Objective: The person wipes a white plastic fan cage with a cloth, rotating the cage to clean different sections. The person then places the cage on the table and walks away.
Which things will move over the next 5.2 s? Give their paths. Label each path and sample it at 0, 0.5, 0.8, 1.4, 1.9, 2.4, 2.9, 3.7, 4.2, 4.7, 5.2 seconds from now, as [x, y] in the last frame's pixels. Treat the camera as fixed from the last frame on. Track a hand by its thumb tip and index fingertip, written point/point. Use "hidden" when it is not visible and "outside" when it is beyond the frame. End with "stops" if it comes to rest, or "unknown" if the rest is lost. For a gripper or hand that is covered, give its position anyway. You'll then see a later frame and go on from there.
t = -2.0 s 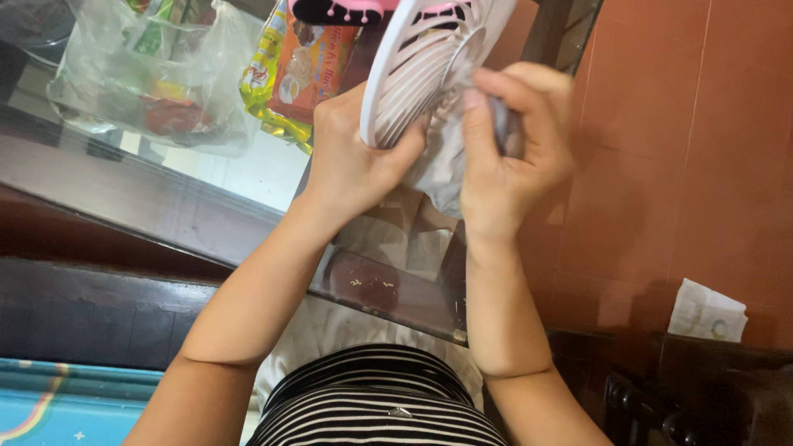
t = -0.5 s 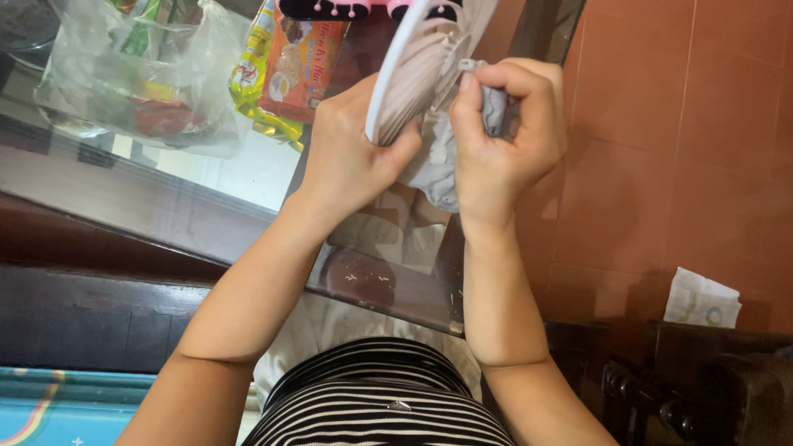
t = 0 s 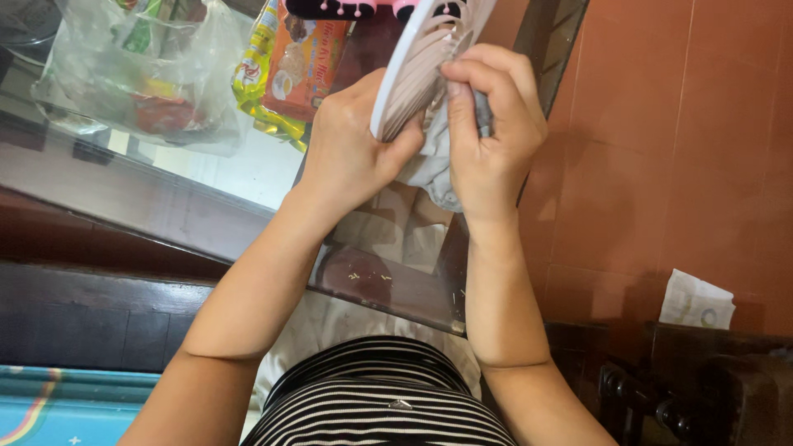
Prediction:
white plastic fan cage: [428, 52] [380, 50] [372, 50] [392, 48] [396, 48] [421, 55] [436, 63] [490, 61] [512, 66] [511, 65] [462, 37]
grey-white cleaning cloth: [437, 159] [455, 140] [449, 146] [428, 162] [434, 151] [426, 163] [424, 173] [420, 187] [413, 203] [414, 203] [409, 181]
left hand: [419, 116]/[421, 81] [398, 77]/[389, 37] [390, 71]/[379, 30] [405, 84]/[397, 42] [409, 86]/[405, 38] [409, 105]/[413, 76] [416, 101]/[438, 46] [420, 101]/[440, 39] [434, 93]/[452, 36] [429, 106]/[449, 59] [405, 74]/[417, 24]
right hand: [454, 78]/[456, 66] [514, 78]/[539, 60] [451, 133]/[474, 112] [456, 123]/[456, 123] [493, 83]/[485, 73] [453, 86]/[456, 74] [446, 86]/[451, 77] [465, 91]/[461, 74] [471, 98]/[469, 71] [489, 106]/[480, 63] [584, 106]/[476, 48]

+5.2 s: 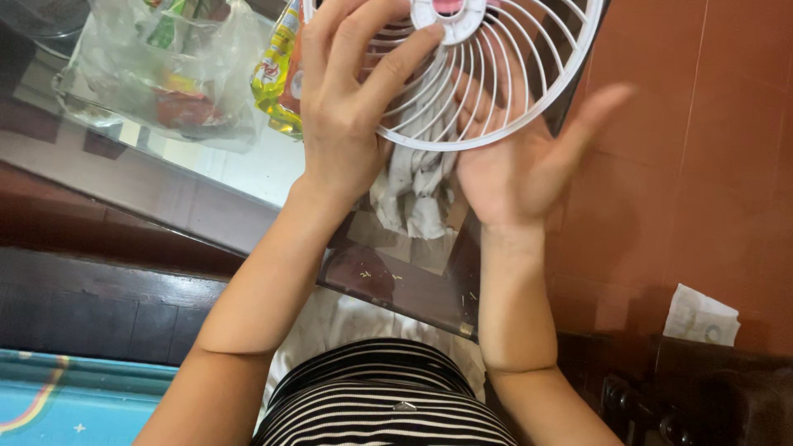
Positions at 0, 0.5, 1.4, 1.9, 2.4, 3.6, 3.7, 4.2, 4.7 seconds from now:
white plastic fan cage: [471, 43] [496, 67] [519, 66] [494, 63] [519, 67] [516, 67] [516, 67] [507, 68] [518, 64]
grey-white cleaning cloth: [415, 183] [414, 202] [418, 203] [413, 200] [417, 201] [418, 203] [418, 202] [418, 187] [414, 200]
left hand: [413, 79]/[428, 30] [454, 109]/[421, 86] [444, 115]/[425, 100] [441, 81]/[417, 77] [449, 100]/[431, 87] [461, 111]/[446, 93] [464, 118]/[456, 102] [422, 72]/[402, 76] [444, 92]/[432, 74]
right hand: [588, 113]/[483, 55] [484, 127]/[494, 88] [526, 131]/[531, 105] [494, 138]/[490, 92] [513, 143]/[501, 93] [520, 136]/[510, 97] [524, 136]/[510, 96] [498, 139]/[485, 90] [513, 137]/[504, 84]

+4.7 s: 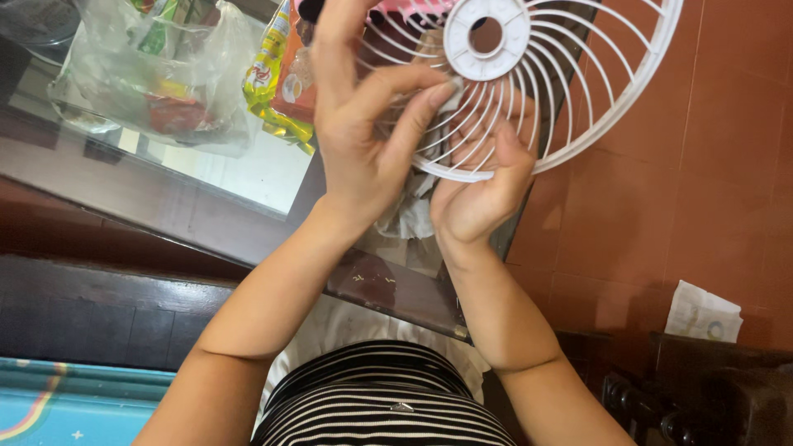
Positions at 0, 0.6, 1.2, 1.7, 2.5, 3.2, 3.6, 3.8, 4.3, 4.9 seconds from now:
white plastic fan cage: [514, 62] [491, 61] [528, 63] [532, 58] [467, 60] [449, 51] [464, 53] [483, 61] [478, 55] [446, 53]
grey-white cleaning cloth: [413, 198] [408, 193] [411, 184] [411, 178] [407, 192] [409, 187] [412, 194] [416, 195] [436, 195] [438, 172]
left hand: [441, 91]/[428, 73] [435, 83]/[416, 70] [419, 83]/[395, 84] [407, 102]/[394, 95] [416, 89]/[412, 69] [414, 106]/[435, 77] [415, 106]/[445, 77] [423, 106]/[458, 85] [444, 140]/[462, 110] [414, 136]/[439, 98]
right hand: [511, 135]/[501, 82] [489, 132]/[470, 86] [521, 134]/[504, 95] [557, 117]/[526, 82] [452, 140]/[476, 68] [426, 119]/[445, 116] [429, 121]/[449, 126] [450, 113]/[465, 123] [470, 98]/[489, 105] [476, 125]/[493, 115]

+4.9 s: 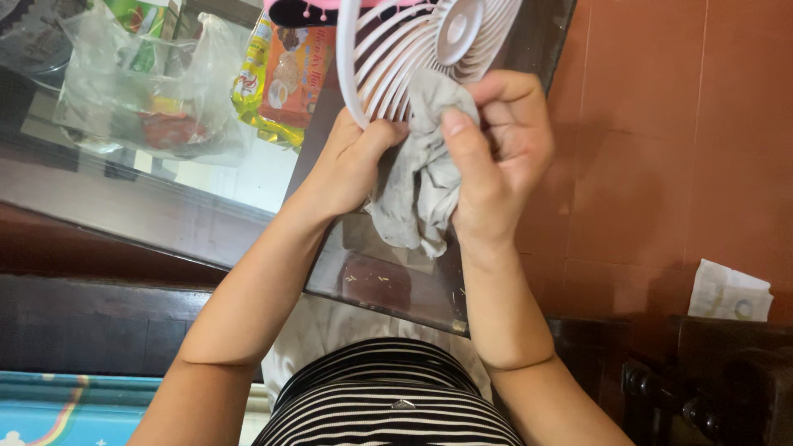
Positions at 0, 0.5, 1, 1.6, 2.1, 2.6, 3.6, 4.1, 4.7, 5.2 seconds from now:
white plastic fan cage: [424, 43] [434, 52] [431, 55] [432, 58] [439, 61] [407, 49] [454, 65] [402, 52] [424, 61] [433, 53]
grey-white cleaning cloth: [419, 167] [412, 191] [412, 190] [404, 201] [401, 201] [401, 191] [403, 204] [404, 196] [394, 209] [395, 213]
left hand: [398, 131]/[422, 91] [404, 134]/[422, 88] [405, 123]/[418, 57] [401, 117]/[411, 64] [417, 129]/[420, 70] [398, 116]/[407, 78] [380, 108]/[399, 56] [402, 105]/[404, 62] [398, 128]/[410, 58] [406, 129]/[420, 83]
right hand: [454, 116]/[471, 104] [433, 103]/[444, 102] [419, 112]/[437, 97] [403, 112]/[428, 116] [404, 124]/[427, 118] [413, 140]/[423, 115] [390, 139]/[397, 91] [412, 135]/[425, 121] [390, 134]/[405, 126] [393, 132]/[410, 129]

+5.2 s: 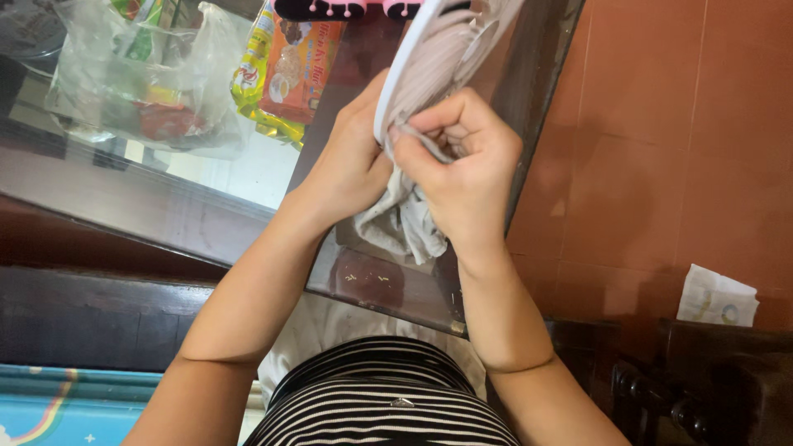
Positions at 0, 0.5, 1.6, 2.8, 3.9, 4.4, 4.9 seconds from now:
white plastic fan cage: [444, 52] [419, 54] [415, 56] [428, 54] [424, 62] [401, 54] [418, 53]
grey-white cleaning cloth: [400, 213] [403, 196] [398, 211] [414, 178] [427, 171] [399, 222] [420, 185]
left hand: [413, 129]/[430, 82] [413, 122]/[418, 81] [403, 124]/[412, 75] [392, 124]/[418, 83] [403, 117]/[424, 81] [398, 122]/[407, 59] [411, 122]/[404, 63]
right hand: [400, 131]/[418, 129] [410, 128]/[424, 117] [386, 139]/[398, 128] [445, 83]/[456, 79] [454, 71]/[462, 69] [378, 137]/[377, 116] [451, 144]/[451, 138]

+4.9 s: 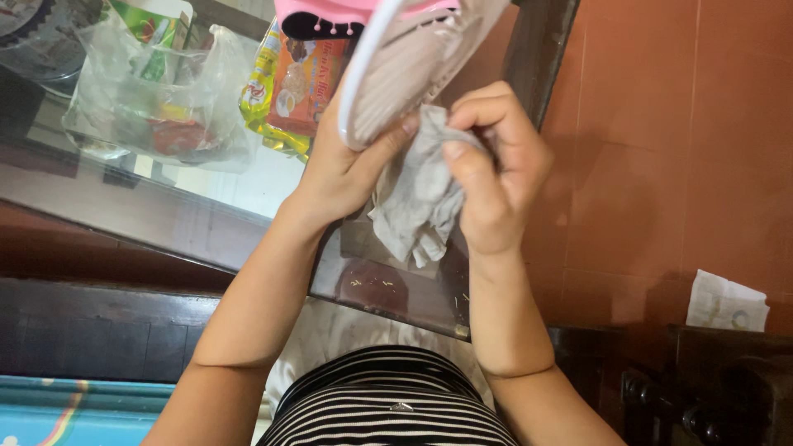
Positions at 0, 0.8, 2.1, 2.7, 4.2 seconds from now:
white plastic fan cage: [415, 62] [402, 57] [439, 69] [440, 58] [561, 73]
grey-white cleaning cloth: [419, 188] [406, 193] [420, 188] [426, 184] [426, 214]
left hand: [410, 128]/[402, 72] [400, 122]/[414, 98] [407, 132]/[441, 66] [424, 133]/[438, 90] [419, 168]/[441, 114]
right hand: [448, 148]/[448, 143] [411, 136]/[419, 124] [441, 97]/[457, 106] [450, 88]/[464, 97] [477, 186]/[535, 105]

